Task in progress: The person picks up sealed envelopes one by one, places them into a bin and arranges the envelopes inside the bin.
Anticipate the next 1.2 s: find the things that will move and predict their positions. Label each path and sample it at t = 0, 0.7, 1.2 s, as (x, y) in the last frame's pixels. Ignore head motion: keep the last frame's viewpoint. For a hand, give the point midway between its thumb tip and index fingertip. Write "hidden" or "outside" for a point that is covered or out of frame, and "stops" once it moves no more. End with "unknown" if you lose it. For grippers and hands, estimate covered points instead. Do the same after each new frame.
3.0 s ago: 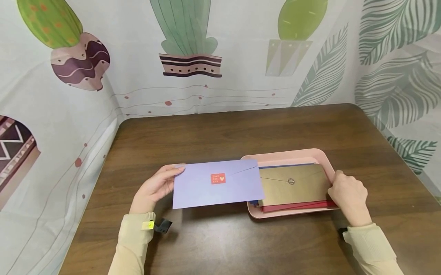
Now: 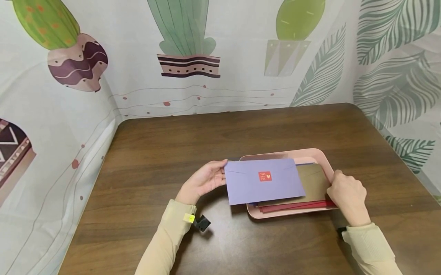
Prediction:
lavender envelope with red sticker: (264, 181) (280, 185) (289, 185)
left hand: (226, 163) (244, 168) (247, 167)

